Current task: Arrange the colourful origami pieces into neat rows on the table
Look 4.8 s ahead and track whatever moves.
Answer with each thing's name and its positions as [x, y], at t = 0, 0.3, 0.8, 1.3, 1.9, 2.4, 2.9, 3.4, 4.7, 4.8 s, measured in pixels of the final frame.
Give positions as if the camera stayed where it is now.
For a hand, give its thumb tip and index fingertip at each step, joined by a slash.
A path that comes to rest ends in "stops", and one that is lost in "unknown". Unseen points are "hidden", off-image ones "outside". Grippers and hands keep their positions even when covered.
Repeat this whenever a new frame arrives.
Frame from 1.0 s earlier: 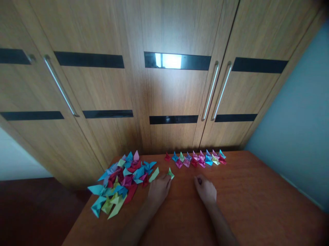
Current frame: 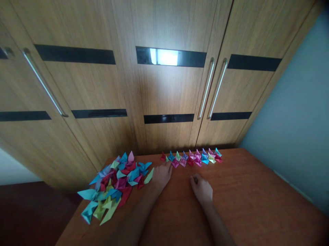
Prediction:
pink origami boat: [121, 183] [121, 183] [121, 183] [121, 183] hidden hidden [124, 181] [166, 173] [166, 170] [166, 170]
left hand: [171, 167]/[172, 166] [176, 173]/[176, 172] [176, 172]/[178, 170] [177, 172]/[179, 171] [135, 184]/[138, 179] [117, 191]/[124, 184] [121, 189]/[125, 183] [162, 178]/[166, 176] [115, 198]/[118, 190] [106, 205]/[109, 197]
right hand: [193, 177]/[193, 181] [193, 177]/[193, 181] [193, 177]/[193, 181] [192, 177]/[193, 181] [192, 178]/[192, 183] [185, 182]/[186, 187] stops

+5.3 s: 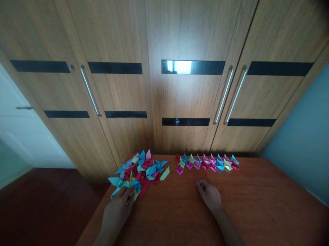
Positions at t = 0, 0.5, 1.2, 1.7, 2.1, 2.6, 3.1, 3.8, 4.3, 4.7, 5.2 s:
yellow origami boat: [131, 191] [149, 181] [196, 189] [190, 171] stops
blue origami boat: [137, 186] [137, 186] [137, 186] [137, 186] [137, 186] [137, 186] [137, 186] [138, 193] [182, 192] [199, 189] [200, 172]
left hand: [133, 194]/[135, 193] [145, 186]/[147, 183] [190, 194]/[195, 192] [188, 176]/[190, 176] [188, 174]/[188, 174] [178, 184]/[181, 179] [129, 191]/[134, 183] [132, 193]/[137, 193] [175, 196]/[178, 199] [194, 193]/[196, 192] [198, 175]/[199, 178]
right hand: [199, 183]/[199, 188] [199, 183]/[199, 188] [198, 181]/[196, 184] [201, 180]/[198, 181] [200, 180]/[198, 183] [199, 182]/[196, 180] [182, 197]/[179, 200] [183, 199]/[179, 199] [189, 193]/[185, 186] [205, 185]/[201, 186] [214, 179]/[209, 179]

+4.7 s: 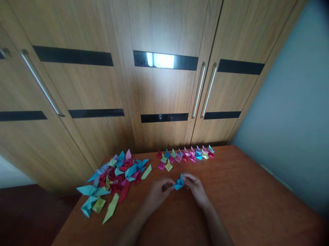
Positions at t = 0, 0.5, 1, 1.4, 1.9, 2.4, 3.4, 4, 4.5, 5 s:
blue origami boat: [179, 183] [180, 167] [177, 162] [176, 165] stops
turquoise origami boat: [88, 206] [88, 206] [88, 206] [88, 206] [88, 206] [88, 206] [99, 202] [100, 201] [97, 203] [167, 189]
left hand: [173, 188]/[176, 186] [178, 170]/[179, 172] [177, 166]/[178, 167] [171, 174]/[174, 173] [120, 195]/[123, 189] [88, 212]/[86, 203] [97, 207]/[94, 205] [104, 206]/[108, 200] [86, 216]/[91, 208] [160, 192]/[166, 190]
right hand: [183, 178]/[181, 180] [192, 171]/[189, 171] [190, 172]/[187, 174] [189, 174]/[187, 174] [188, 177]/[185, 176] [187, 178]/[185, 177] [186, 178]/[184, 178] [187, 178]/[184, 178] [186, 178]/[184, 178] [176, 186]/[173, 182]

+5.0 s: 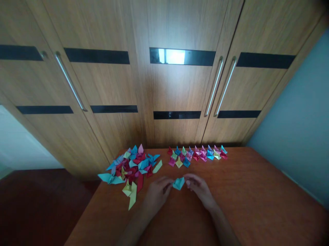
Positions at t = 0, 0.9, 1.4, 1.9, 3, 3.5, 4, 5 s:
turquoise origami boat: [178, 183] [201, 168] [195, 160] [195, 158] [194, 162] stops
yellow origami boat: [127, 189] [127, 189] [127, 189] [127, 189] [127, 189] [128, 186] [177, 180] [203, 163]
left hand: [171, 186]/[177, 184] [198, 170]/[200, 171] [197, 164]/[198, 167] [198, 165]/[200, 166] [130, 192]/[130, 188] [122, 192]/[122, 188] [170, 178]/[174, 179] [171, 180]/[174, 179]
right hand: [187, 182]/[184, 178] [210, 167]/[207, 166] [208, 169]/[205, 167] [207, 169]/[204, 167] [198, 177]/[194, 176] [197, 176]/[194, 176] [190, 183]/[187, 177] [206, 168]/[207, 169]

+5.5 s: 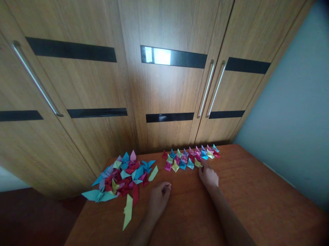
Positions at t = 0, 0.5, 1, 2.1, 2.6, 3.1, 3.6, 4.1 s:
red origami boat: hidden hidden hidden [119, 195] [118, 195] [170, 193] [176, 197] [209, 163]
left hand: [169, 187]/[173, 188] [170, 187]/[173, 187] [170, 188]/[173, 187] [118, 197]/[124, 186] [119, 198]/[123, 194] [163, 194]/[168, 190] [169, 198]/[173, 191] [169, 197]/[171, 187]
right hand: [201, 168]/[202, 165] [200, 168]/[202, 165] [199, 176]/[199, 178] [195, 179]/[195, 184] [195, 180]/[194, 184] [189, 187]/[186, 183] [181, 195]/[181, 197] [213, 167]/[213, 168]

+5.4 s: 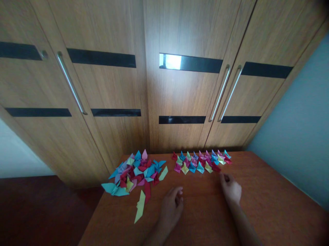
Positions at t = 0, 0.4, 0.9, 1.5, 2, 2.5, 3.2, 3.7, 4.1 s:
yellow origami boat: [129, 184] [129, 184] [129, 184] [130, 186] [137, 178] [185, 198] [188, 196] [219, 172] [227, 168]
left hand: [180, 200]/[183, 189] [171, 192]/[174, 183] [128, 191]/[128, 184] [126, 193]/[126, 191] [130, 189]/[130, 185] [178, 194]/[182, 193] [181, 197]/[181, 196] [182, 198]/[184, 197] [181, 197]/[184, 197]
right hand: [222, 174]/[222, 176] [207, 182]/[206, 186] [207, 182]/[206, 187] [207, 182]/[206, 188] [206, 182]/[205, 187] [204, 185]/[201, 186] [194, 197]/[192, 197] [223, 177]/[221, 176] [231, 173]/[231, 175]

